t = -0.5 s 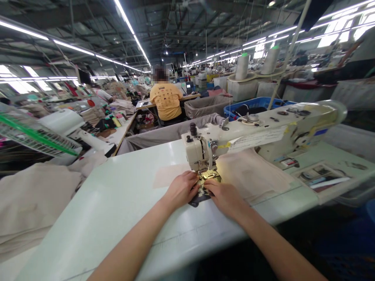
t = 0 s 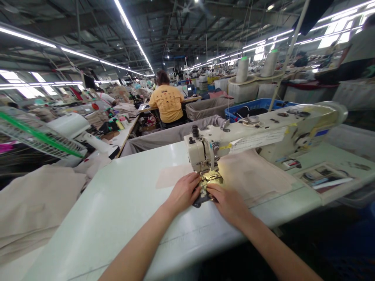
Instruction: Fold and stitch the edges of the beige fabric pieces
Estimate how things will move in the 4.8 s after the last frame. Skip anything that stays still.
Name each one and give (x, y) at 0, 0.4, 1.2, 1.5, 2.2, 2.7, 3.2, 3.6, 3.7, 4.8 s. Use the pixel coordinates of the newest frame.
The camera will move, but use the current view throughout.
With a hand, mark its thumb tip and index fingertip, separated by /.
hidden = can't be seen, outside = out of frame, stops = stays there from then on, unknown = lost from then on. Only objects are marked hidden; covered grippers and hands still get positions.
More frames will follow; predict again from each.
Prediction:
beige fabric piece: (177, 175) (177, 176) (211, 227) (212, 225) (210, 220) (205, 201) (203, 198) (203, 197) (203, 197) (196, 211)
pink thread snips: hidden hidden (214, 204) (214, 203) (214, 203) (216, 206) (222, 198) (221, 199) (221, 199) (230, 202)
left hand: (200, 187)/(204, 181) (200, 187)/(203, 178) (204, 194)/(207, 189) (205, 192)/(206, 191) (205, 198)/(207, 193) (207, 207)/(210, 203) (204, 201)/(207, 194) (203, 203)/(208, 193) (204, 203)/(207, 193) (199, 223)/(201, 200)
right hand: (216, 197)/(204, 191) (216, 197)/(204, 190) (212, 204)/(206, 198) (213, 201)/(207, 196) (215, 204)/(208, 199) (214, 204)/(208, 199) (223, 198)/(217, 194) (221, 198)/(216, 196) (221, 198)/(216, 196) (212, 190)/(205, 193)

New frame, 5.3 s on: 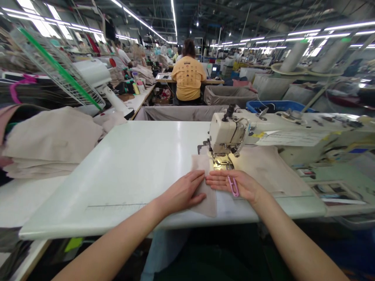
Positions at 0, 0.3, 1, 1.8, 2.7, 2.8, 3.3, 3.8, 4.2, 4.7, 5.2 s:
beige fabric piece: (205, 184) (204, 184) (189, 176) (194, 130) stops
beige fabric piece: (268, 170) (268, 170) (268, 170) (264, 166) (217, 193) (210, 191) (205, 181) (204, 184) (201, 187) stops
pink thread snips: (233, 186) (232, 185) (243, 186) (256, 187) (246, 223) (239, 224) (236, 188) (232, 191) stops
left hand: (204, 195)/(209, 178) (203, 195)/(208, 178) (192, 211)/(202, 194) (208, 173)/(211, 172) (183, 203)/(201, 199) (179, 200)/(193, 197) (185, 181)/(183, 189) (179, 185)/(179, 173) (179, 188)/(184, 186) stops
right hand: (218, 172)/(210, 174) (217, 172)/(208, 174) (221, 171)/(215, 177) (250, 186)/(246, 185) (230, 239)/(227, 205) (229, 231)/(222, 205) (224, 183)/(229, 183) (222, 187)/(218, 186) (221, 189)/(218, 188) stops

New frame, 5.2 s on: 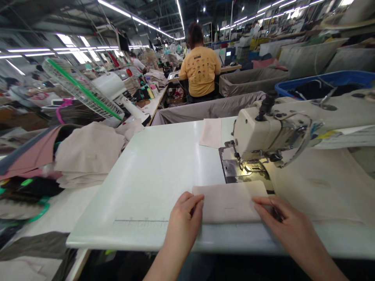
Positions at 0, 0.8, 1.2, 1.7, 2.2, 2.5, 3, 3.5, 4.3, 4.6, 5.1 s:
beige fabric piece: (230, 202) (226, 201) (227, 201) (228, 200) (227, 162) (228, 163) (228, 164) (228, 158) (223, 143) (224, 143) (220, 142)
pink thread snips: (274, 212) (274, 205) (273, 203) (262, 208) (250, 203) (247, 201) (247, 199) (247, 197) (246, 185) (247, 190) (246, 190)
left hand: (201, 201)/(207, 199) (201, 198)/(204, 197) (202, 197)/(204, 199) (199, 194)/(204, 192) (230, 164)/(229, 154) (232, 160)/(234, 152) (232, 160)/(235, 151) (239, 183)/(242, 182) (239, 172)/(240, 172) (237, 172)/(243, 167) (236, 172)/(242, 165)
right hand: (258, 205)/(253, 202) (259, 197)/(254, 200) (258, 196)/(253, 199) (262, 202)/(254, 199) (246, 199)/(245, 193) (245, 197)/(243, 193) (245, 196)/(243, 193) (249, 196)/(243, 188) (249, 186)/(239, 176) (251, 191)/(241, 178) (249, 189)/(240, 179)

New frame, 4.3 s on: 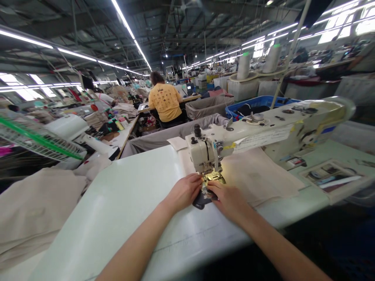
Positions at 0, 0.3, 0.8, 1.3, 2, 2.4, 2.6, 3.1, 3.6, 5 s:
beige fabric piece: (187, 164) (188, 164) (185, 163) (171, 176) (179, 205) (178, 206) (178, 205) (181, 199) (179, 182) (174, 197)
pink thread snips: (212, 196) (214, 200) (213, 201) (213, 200) (216, 204) (216, 204) (215, 202) (218, 209) (213, 195) (220, 201)
left hand: (203, 185)/(206, 185) (201, 186)/(207, 180) (202, 187)/(206, 179) (198, 186)/(201, 182) (204, 194)/(208, 187) (204, 194)/(209, 190) (204, 192)/(207, 189) (211, 210)/(215, 202) (204, 188)/(207, 186) (200, 202)/(204, 191)
right hand: (215, 196)/(206, 190) (217, 201)/(207, 191) (215, 199)/(207, 192) (216, 199)/(208, 192) (213, 202)/(208, 197) (214, 201)/(209, 197) (214, 202)/(208, 196) (222, 209)/(210, 197) (214, 195)/(207, 192) (222, 199)/(214, 194)

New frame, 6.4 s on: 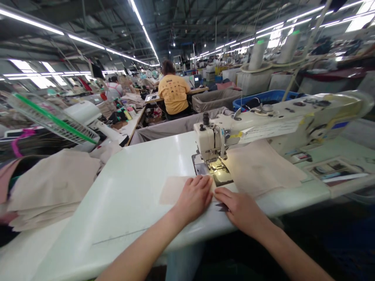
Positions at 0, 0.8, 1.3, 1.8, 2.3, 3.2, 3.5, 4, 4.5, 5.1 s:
beige fabric piece: (182, 190) (184, 183) (184, 182) (188, 179) (184, 165) (183, 164) (183, 164) (183, 163) (196, 210) (214, 209)
pink thread snips: (223, 207) (220, 193) (219, 192) (222, 195) (216, 181) (217, 185) (217, 186) (215, 185) (216, 186) (219, 187)
left hand: (212, 194)/(215, 182) (212, 183)/(213, 172) (212, 182)/(212, 172) (213, 192)/(216, 188) (210, 176)/(209, 178) (207, 174)/(210, 169) (207, 174)/(211, 170) (205, 174)/(207, 166) (204, 177)/(207, 177) (208, 179)/(212, 176)
right hand: (230, 208)/(213, 200) (225, 193)/(214, 188) (225, 192)/(213, 187) (228, 196)/(213, 186) (218, 180)/(210, 178) (221, 187)/(210, 178) (221, 187)/(210, 178) (219, 186)/(209, 180) (218, 187)/(210, 182) (221, 190)/(212, 182)

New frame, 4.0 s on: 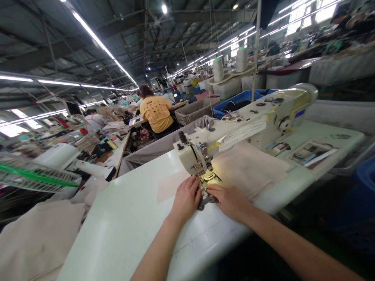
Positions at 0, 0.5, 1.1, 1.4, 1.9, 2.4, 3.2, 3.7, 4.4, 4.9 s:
beige fabric piece: (175, 184) (197, 233) (216, 226) (217, 225) (215, 216) (203, 197) (202, 194) (193, 203) hidden hidden
pink thread snips: (212, 199) (213, 199) (216, 200) (216, 201) (222, 212) (214, 198) (225, 191) (225, 191) (252, 196) (253, 196)
left hand: (200, 189)/(201, 180) (199, 194)/(202, 193) (204, 194)/(207, 190) (204, 194)/(207, 191) (214, 216)/(217, 205) (208, 207)/(211, 199) (210, 214)/(210, 200) (208, 234)/(206, 217) (188, 195)/(187, 187) (199, 200)/(202, 187)
right hand: (215, 199)/(205, 195) (214, 200)/(206, 196) (219, 202)/(208, 196) (218, 202)/(208, 197) (227, 211)/(213, 202) (218, 199)/(209, 198) (223, 190)/(221, 191) (224, 191)/(220, 191) (249, 195)/(242, 194) (250, 193)/(242, 195)

